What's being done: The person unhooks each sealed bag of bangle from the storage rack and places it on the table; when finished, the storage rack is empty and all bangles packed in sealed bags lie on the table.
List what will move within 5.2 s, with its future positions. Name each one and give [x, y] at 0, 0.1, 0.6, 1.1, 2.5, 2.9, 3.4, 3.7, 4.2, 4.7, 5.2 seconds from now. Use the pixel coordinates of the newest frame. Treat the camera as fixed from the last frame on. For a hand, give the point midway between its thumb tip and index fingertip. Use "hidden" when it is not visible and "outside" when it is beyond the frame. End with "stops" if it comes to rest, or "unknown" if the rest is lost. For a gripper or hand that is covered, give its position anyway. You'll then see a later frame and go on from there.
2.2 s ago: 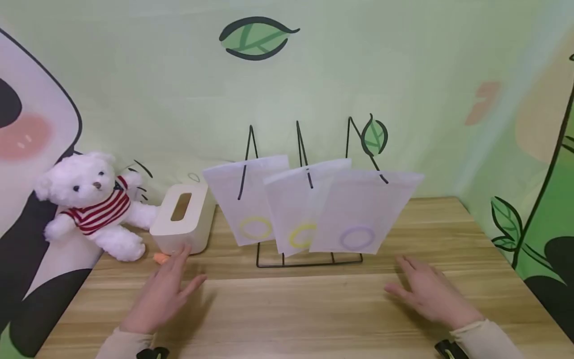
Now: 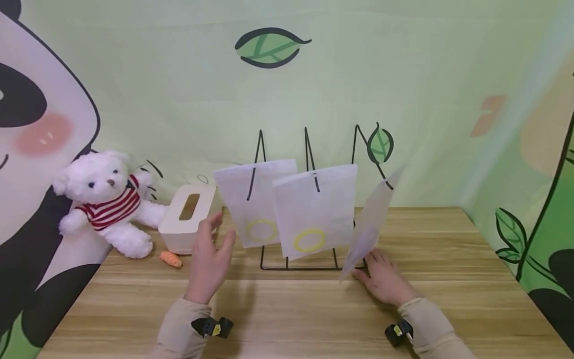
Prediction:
sealed bag with yellow bangle: [257, 204] [257, 204] [257, 204] [257, 204] [255, 206] [254, 207] [254, 207] [254, 209] [253, 212] [250, 220] [249, 227]
left hand: [229, 218] [230, 217] [231, 215] [230, 210] [225, 199] [229, 199] [232, 197] [231, 197] [230, 199] [226, 202] [224, 205]

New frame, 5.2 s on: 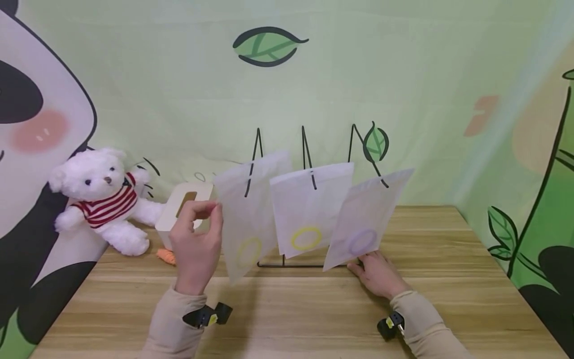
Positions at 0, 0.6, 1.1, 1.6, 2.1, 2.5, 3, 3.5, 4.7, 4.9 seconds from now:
sealed bag with yellow bangle: [247, 224] [246, 227] [244, 231] [242, 234] [240, 237] [239, 239] [232, 244] [215, 253] [137, 284] [123, 289]
left hand: [221, 203] [218, 206] [214, 210] [210, 212] [206, 214] [203, 216] [190, 222] [173, 225] [75, 255] [63, 260]

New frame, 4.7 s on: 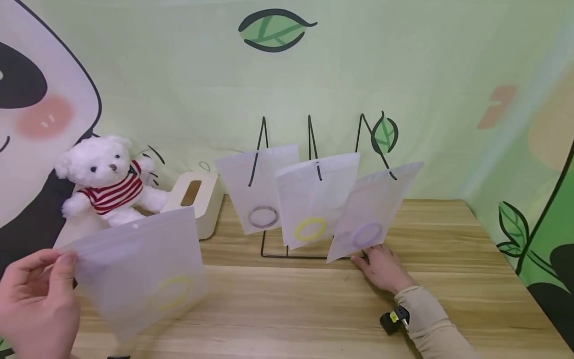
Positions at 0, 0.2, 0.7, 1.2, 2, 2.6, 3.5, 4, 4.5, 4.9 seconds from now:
sealed bag with yellow bangle: [142, 272] [132, 278] [114, 300] [124, 306] [144, 312] [142, 317] [139, 316] [137, 317] [138, 317] [151, 316]
left hand: [81, 243] [69, 248] [56, 256] [72, 254] [109, 257] [118, 260] [114, 264] [113, 265] [113, 267] [116, 261]

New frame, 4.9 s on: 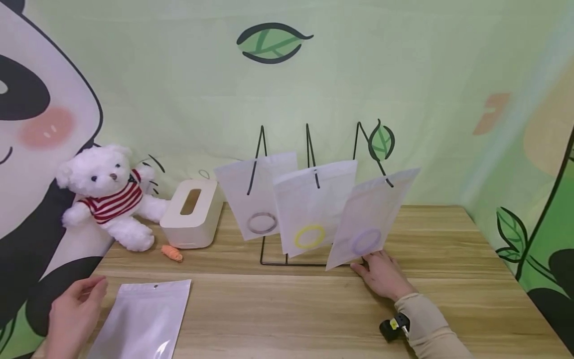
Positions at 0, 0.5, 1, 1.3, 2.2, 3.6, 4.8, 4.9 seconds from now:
left hand: [115, 270] [128, 251] [173, 226] [192, 210] [207, 192] [224, 182] [236, 186] [235, 187]

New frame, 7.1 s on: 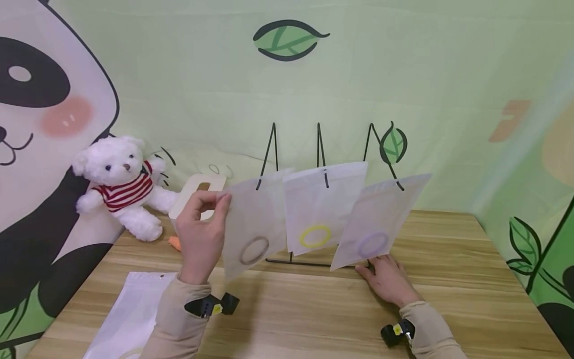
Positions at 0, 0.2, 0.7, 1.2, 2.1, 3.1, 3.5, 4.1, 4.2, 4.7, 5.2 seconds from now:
sealed bag with dark brown bangle: [256, 222] [254, 226] [251, 227] [248, 230] [229, 243] [221, 251] [221, 251] [225, 262] [225, 264] [221, 278] [219, 280]
left hand: [228, 196] [226, 197] [221, 198] [216, 199] [192, 205] [191, 212] [190, 213] [193, 220] [194, 222] [192, 228] [191, 228]

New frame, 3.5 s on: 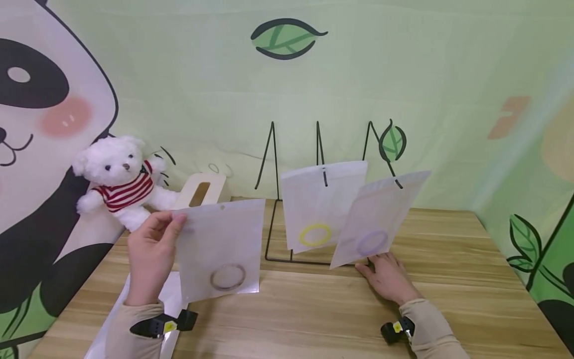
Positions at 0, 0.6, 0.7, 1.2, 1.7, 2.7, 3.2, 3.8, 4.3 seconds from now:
sealed bag with dark brown bangle: [221, 250] [225, 261] [225, 263] [221, 277] [219, 279] [218, 287] [218, 295] [215, 305] [215, 311]
left hand: [189, 212] [193, 219] [193, 222] [192, 228] [190, 228] [192, 232] [195, 239] [198, 245] [199, 250]

